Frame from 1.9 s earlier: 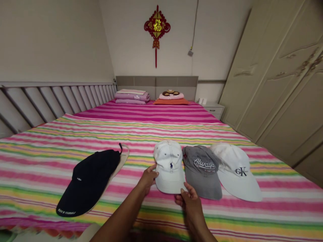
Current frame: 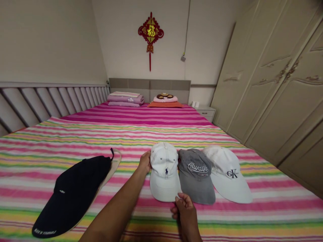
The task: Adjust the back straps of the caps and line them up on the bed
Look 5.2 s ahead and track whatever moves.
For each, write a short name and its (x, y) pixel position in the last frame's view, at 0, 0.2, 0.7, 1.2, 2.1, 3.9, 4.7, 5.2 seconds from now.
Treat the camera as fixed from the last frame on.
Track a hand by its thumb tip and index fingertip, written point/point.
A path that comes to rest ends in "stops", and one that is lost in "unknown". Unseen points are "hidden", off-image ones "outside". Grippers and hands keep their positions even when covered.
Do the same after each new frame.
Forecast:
white cap with polo pony logo: (165, 171) (164, 173) (160, 179) (158, 190) (149, 222) stops
dark navy cap: (76, 193) (76, 193) (76, 193) (76, 193) (76, 193) (102, 185) outside outside
left hand: (153, 152)/(153, 152) (152, 154)/(153, 155) (150, 162)/(150, 162) (152, 187)/(150, 180) (153, 207)/(156, 197) outside/(87, 237) outside (91, 241)/outside
right hand: (176, 194)/(179, 195) (176, 194)/(179, 196) (176, 195)/(178, 198) (172, 202)/(176, 213) (161, 223)/(162, 229) outside (179, 228)/(167, 218) outside

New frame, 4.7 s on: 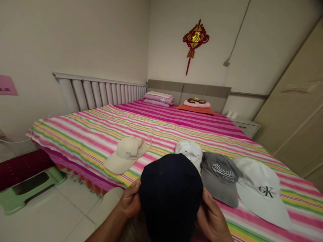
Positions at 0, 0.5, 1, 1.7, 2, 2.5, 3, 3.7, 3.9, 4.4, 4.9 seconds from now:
dark navy cap: (171, 196) (172, 209) (173, 214) (169, 219) (169, 220) (176, 220) (178, 225) (176, 226) stops
left hand: (142, 186)/(144, 179) (142, 174)/(143, 176) (156, 179)/(158, 176) (168, 181)/(168, 182) (178, 183)/(177, 184) (190, 187)/(186, 182) (189, 190)/(187, 183) (183, 180)/(183, 180) (183, 181)/(184, 181) (188, 191)/(186, 185) (187, 193)/(186, 186)
right hand: (203, 189)/(193, 182) (211, 208)/(201, 197) (209, 218)/(202, 206) (213, 212)/(205, 220) (203, 202)/(199, 203) (189, 185)/(191, 190) (193, 182)/(191, 191) (196, 185)/(197, 199) (195, 185)/(195, 199) (190, 188)/(192, 200) (191, 190)/(193, 203)

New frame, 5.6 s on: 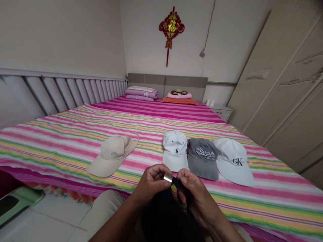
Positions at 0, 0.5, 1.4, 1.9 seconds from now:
dark navy cap: (166, 216) (164, 217) (164, 220) (162, 222)
left hand: (172, 185)/(171, 175) (168, 185)/(168, 177) (168, 193)/(169, 183) (167, 189)/(168, 180)
right hand: (179, 175)/(180, 183) (176, 182)/(179, 190) (176, 185)/(180, 192) (174, 185)/(180, 191)

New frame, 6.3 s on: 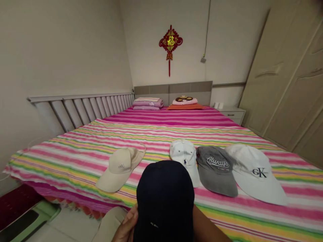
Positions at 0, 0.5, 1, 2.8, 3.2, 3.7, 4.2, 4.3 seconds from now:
dark navy cap: (165, 200) (148, 165) (157, 157) (159, 157) (158, 158) stops
left hand: (139, 214)/(143, 197) (136, 166)/(135, 157) (148, 158)/(148, 153) (158, 169)/(147, 160) (158, 169)/(148, 160) (159, 170)/(149, 160) (146, 171)/(143, 166) (136, 179)/(137, 177)

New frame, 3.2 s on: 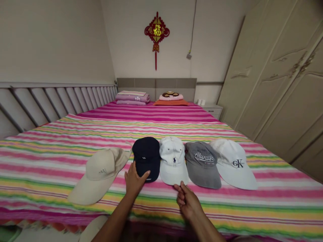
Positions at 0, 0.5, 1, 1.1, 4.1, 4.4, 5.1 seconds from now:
beige cap: (99, 174) (99, 174) (99, 174) (99, 174) outside outside outside
left hand: (147, 170)/(135, 161) (147, 170)/(136, 161) (133, 174)/(130, 169) (122, 184)/(122, 181) (174, 217)/(174, 209) (177, 223)/(182, 214) (188, 221)/(191, 211)
right hand: (179, 179)/(183, 185) (179, 180)/(183, 186) (178, 189)/(179, 192) (179, 195)/(179, 196) unknown

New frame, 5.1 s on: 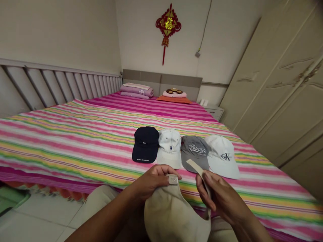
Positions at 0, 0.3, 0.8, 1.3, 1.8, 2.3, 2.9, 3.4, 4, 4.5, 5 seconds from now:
beige cap: (173, 215) (175, 217) (176, 217) (174, 215) (175, 214) (177, 218) (177, 221) (178, 222) (177, 222) (178, 224) (179, 225)
left hand: (174, 180)/(178, 176) (182, 184)/(182, 175) (182, 185)/(180, 177) (171, 173)/(173, 170) (174, 177)/(174, 171) (179, 183)/(177, 175) (180, 186)/(179, 176) (180, 185)/(181, 177) (179, 186)/(179, 177) (181, 188)/(179, 180) (179, 192)/(178, 180)
right hand: (201, 172)/(196, 184) (187, 180)/(189, 185) (186, 173)/(189, 188) (188, 176)/(194, 186) (184, 179)/(185, 189) (183, 178)/(187, 185) (184, 177)/(188, 184) (183, 177)/(187, 184) (186, 180)/(188, 185) (187, 182)/(190, 190) (189, 188)/(191, 193)

